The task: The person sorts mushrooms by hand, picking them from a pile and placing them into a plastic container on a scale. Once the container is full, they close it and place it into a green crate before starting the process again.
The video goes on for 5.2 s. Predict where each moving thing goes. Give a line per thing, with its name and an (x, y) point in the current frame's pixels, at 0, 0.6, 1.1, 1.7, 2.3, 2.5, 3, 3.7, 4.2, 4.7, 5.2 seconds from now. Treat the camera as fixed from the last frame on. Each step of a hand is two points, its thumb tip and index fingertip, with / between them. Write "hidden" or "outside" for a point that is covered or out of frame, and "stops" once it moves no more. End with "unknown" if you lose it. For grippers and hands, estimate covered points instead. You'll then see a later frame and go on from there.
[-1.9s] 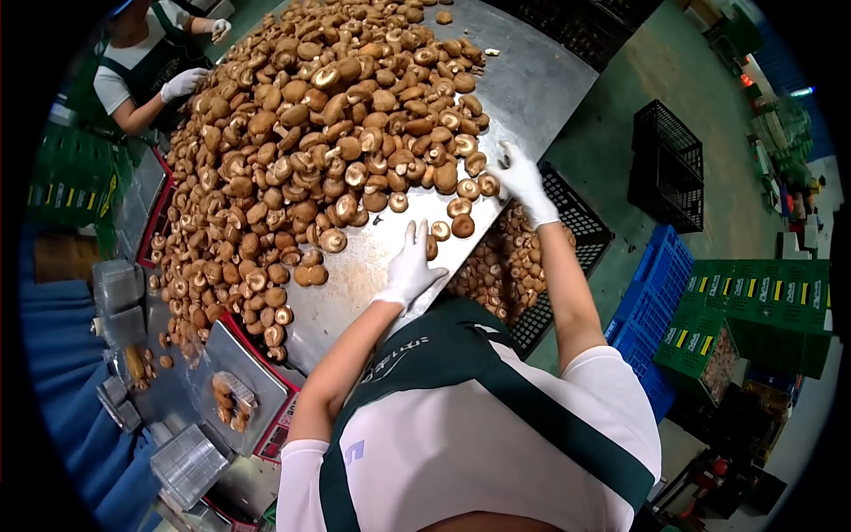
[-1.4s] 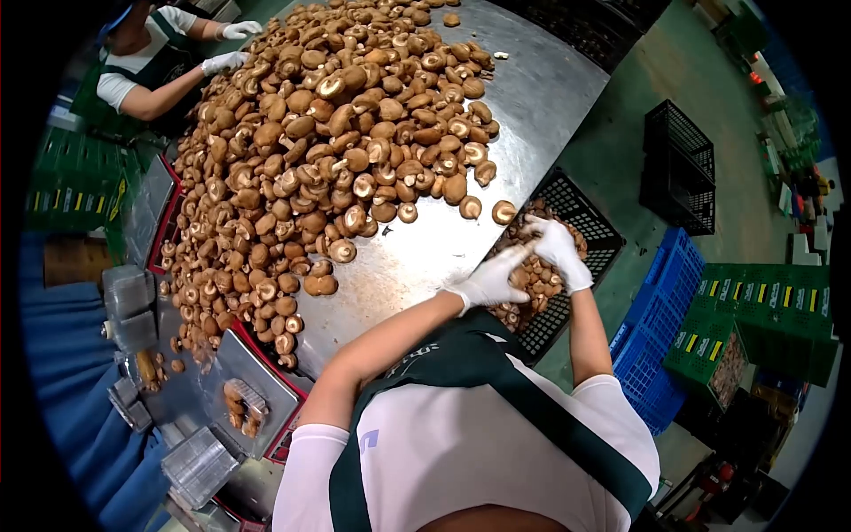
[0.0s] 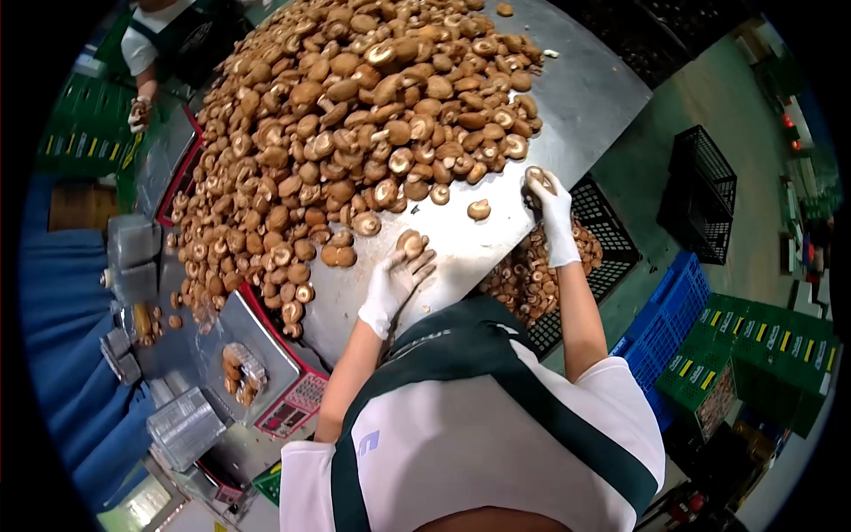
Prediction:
handful of brown mushrooms: (411, 245) (365, 287) (354, 305) (363, 311) (343, 329) (343, 331) (343, 325) (222, 380) (221, 378) (231, 380) (231, 380)
handful of brown mushrooms: hidden hidden hidden hidden hidden hidden hidden (306, 281) (288, 314) (299, 307) (337, 332)
left hand: (401, 250)/(415, 236) (344, 283)/(366, 270) (328, 298)/(352, 279) (338, 305)/(352, 285) (319, 332)/(327, 309) (320, 336)/(327, 311) (321, 326)/(333, 308) (237, 379)/(216, 374) (238, 379)/(211, 371) (260, 367)/(249, 350) (318, 321)/(327, 313)
right hand: (526, 182)/(533, 170) (385, 252)/(377, 223) (369, 237)/(358, 248) (343, 274)/(340, 259) (344, 295)/(338, 286) (314, 271)/(307, 256) (303, 285)/(293, 276) (300, 269)/(296, 267) (301, 320)/(287, 304) (300, 303)/(302, 306) (286, 291)/(277, 274)

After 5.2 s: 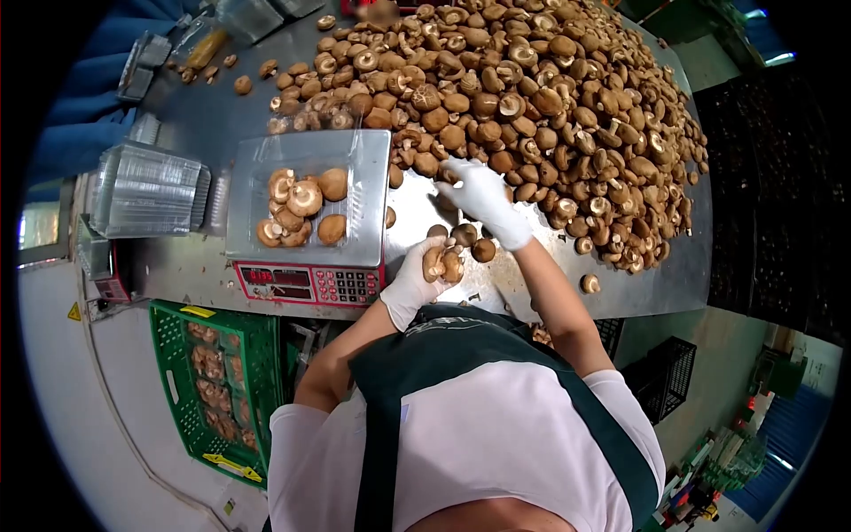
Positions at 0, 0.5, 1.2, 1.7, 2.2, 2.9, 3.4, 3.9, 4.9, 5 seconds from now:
handful of brown mushrooms: (443, 263) (429, 271) (427, 275) (424, 284) (436, 283) (440, 283) (442, 279) (442, 277) (442, 271) (432, 265)
left hand: (436, 238)/(449, 240) (426, 243)/(439, 243) (431, 262)/(444, 253) (428, 260)/(444, 259) (445, 258)/(461, 258) (447, 257)/(461, 255) (446, 260)/(453, 248) (468, 240)/(476, 218) (443, 267)/(450, 246) (431, 260)/(441, 238)
right hand: (442, 189)/(448, 168) (459, 201)/(460, 189) (477, 215)/(479, 197) (459, 253)/(459, 238) (460, 255)/(458, 236) (504, 238)/(503, 225) (522, 195)/(515, 175) (500, 226)/(500, 206) (461, 255)/(462, 224) (457, 255)/(459, 225)

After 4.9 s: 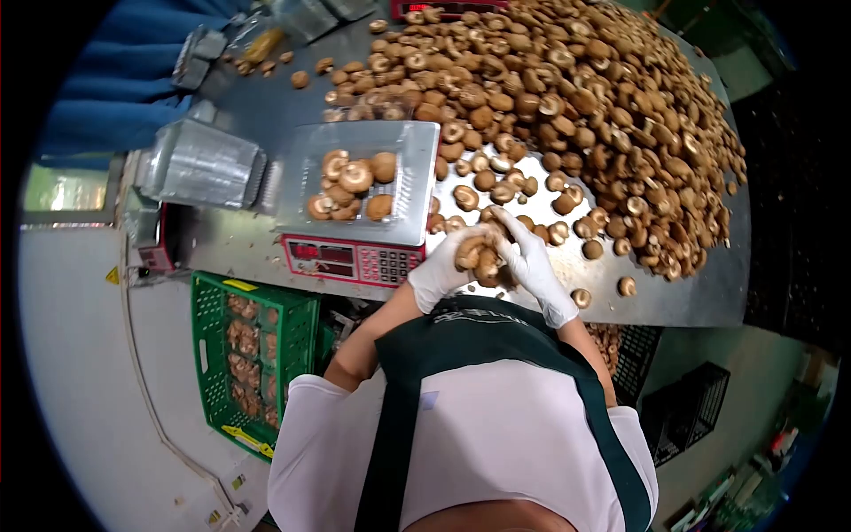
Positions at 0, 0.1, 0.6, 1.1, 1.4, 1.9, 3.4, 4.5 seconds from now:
handful of brown mushrooms: (481, 255) (472, 248) (342, 171) (339, 184) (339, 184) hidden hidden hidden
brown shiitake mushroom: hidden hidden hidden (349, 169) (348, 169) (380, 191) (439, 192) hidden
small bunch of brown mushrooms: hidden hidden hidden (329, 200) (329, 200) (293, 171) (317, 156) (250, 176)
left hand: (482, 248)/(490, 230) (471, 239)/(482, 221) (353, 200)/(360, 158) (276, 158)/(276, 136) (286, 184)/(282, 155) (283, 185)/(277, 162) (306, 145)/(312, 132) (234, 157)/(245, 152)
right hand: (499, 237)/(501, 210) (495, 236)/(499, 210) (482, 224)/(485, 208) (394, 181)/(399, 161) (348, 185)/(355, 150) (378, 207)/(379, 177) (444, 188)/(437, 167) (428, 105)/(452, 92)

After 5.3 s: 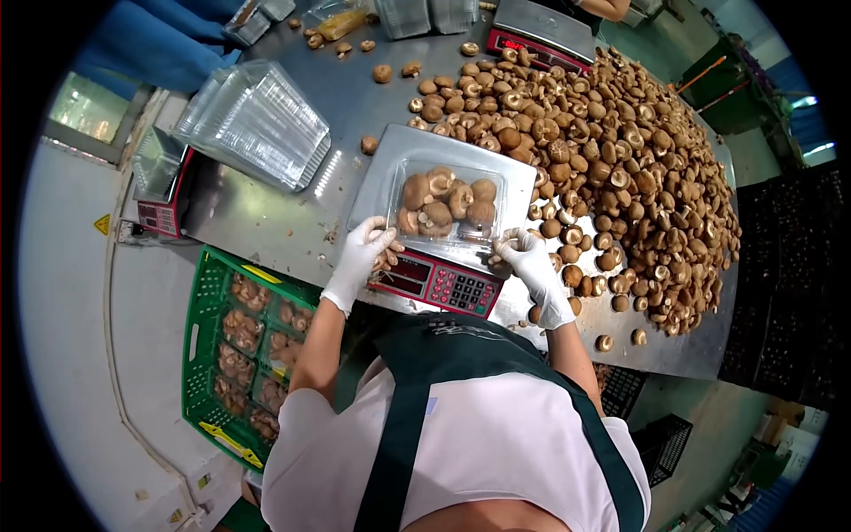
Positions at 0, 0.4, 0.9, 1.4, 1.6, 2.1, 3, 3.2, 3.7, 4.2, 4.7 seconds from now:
clear plastic clamshell container: (447, 203) (441, 229) (392, 311) (352, 337) (348, 338) (361, 321) (462, 186) (473, 177) (481, 170) (462, 176) (462, 176)
small bunch of brown mushrooms: (384, 255) hidden hidden hidden hidden hidden hidden hidden hidden (369, 119) (381, 174)
left hand: (393, 230)/(393, 225) (392, 253)/(384, 240) (324, 297)/(324, 273) (306, 334)/(283, 317) (296, 339)/(276, 323) (303, 337)/(279, 321) (418, 211)/(407, 144) (448, 216)/(453, 138) (457, 198)/(456, 143) (378, 75)/(389, 82) (371, 157)/(389, 141)
right hand: (494, 243)/(495, 241) (493, 259)/(498, 251) (445, 278)/(439, 277) (382, 303)/(381, 301) (376, 305)/(378, 297) (402, 289)/(400, 278) (518, 229)/(526, 211) (517, 214)/(521, 205) (513, 205)/(522, 204) (494, 197)/(499, 183) (481, 166)/(482, 164)

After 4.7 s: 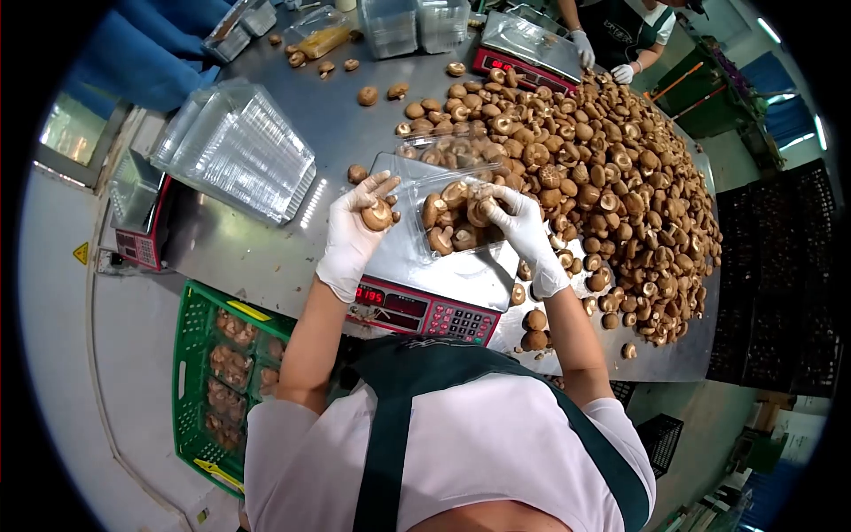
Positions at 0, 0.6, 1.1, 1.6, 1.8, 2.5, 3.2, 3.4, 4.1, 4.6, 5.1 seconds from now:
small bunch of brown mushrooms: (378, 213) (436, 225) (435, 222) (435, 218) (428, 209) (424, 217) (408, 244) (380, 280) (394, 287) hidden hidden
small bunch of brown mushrooms: (480, 207) (471, 196) (482, 210) (517, 202) (507, 211) (532, 225) (553, 238) (602, 290) (594, 304) (612, 355) hidden
left hand: (367, 195)/(384, 176) (442, 232)/(445, 222) (441, 230)/(438, 227) (437, 217)/(439, 207) (431, 191)/(439, 181) (431, 214)/(439, 188) (408, 186)/(415, 181) (374, 212)/(382, 207) (392, 247)/(402, 258) (502, 165)/(500, 163) (381, 129)/(381, 129)
right hand: (482, 203)/(480, 200) (468, 237)/(464, 225) (484, 193)/(475, 192) (516, 186)/(507, 185) (510, 186)/(497, 189) (457, 212)/(462, 193) (569, 237)/(555, 220) (626, 284)/(610, 274) (612, 291)/(601, 289) (631, 344)/(623, 339) (627, 339)/(629, 335)

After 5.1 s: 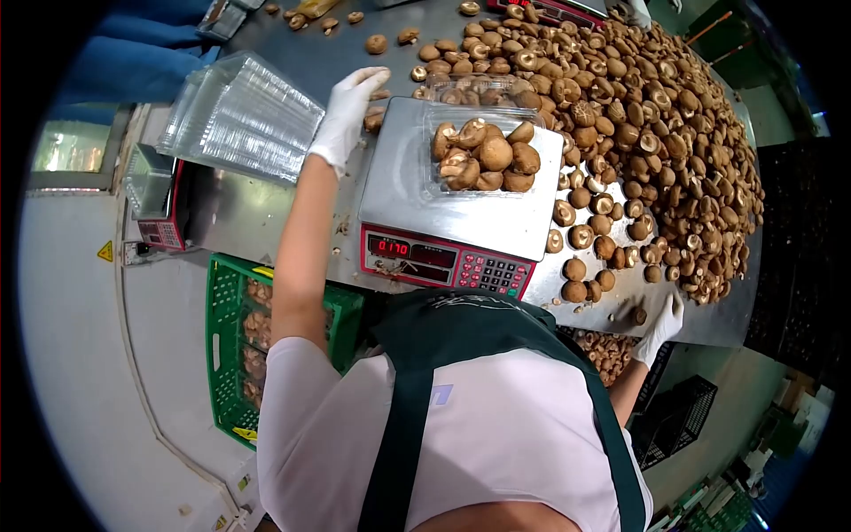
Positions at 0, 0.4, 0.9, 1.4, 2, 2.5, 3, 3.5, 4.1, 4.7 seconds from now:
clear plastic clamshell container: (484, 156) (488, 153) (485, 156) (485, 170) (434, 271) (290, 315) (245, 294) (264, 309) (264, 309) hidden
clear plastic clamshell container: hidden hidden hidden hidden hidden (249, 115) (249, 115) (249, 115) (253, 119) (376, 71)
left hand: (386, 71)/(388, 72) (397, 60)/(414, 59) (427, 185)/(427, 182) (429, 215)/(419, 192) (373, 253)/(350, 248) (276, 323)/(289, 295) (256, 291)/(243, 305) (181, 152)/(165, 141) (212, 91)/(217, 100) (371, 109)/(371, 100)
right hand: (669, 295)/(672, 291) (621, 182)/(618, 169) (549, 188)/(547, 185) (540, 213)/(543, 204) (500, 219)/(496, 223) (387, 324)/(383, 316) (413, 299)/(409, 293) (491, 292)/(490, 285) (531, 314)/(529, 305) (578, 317)/(574, 312)

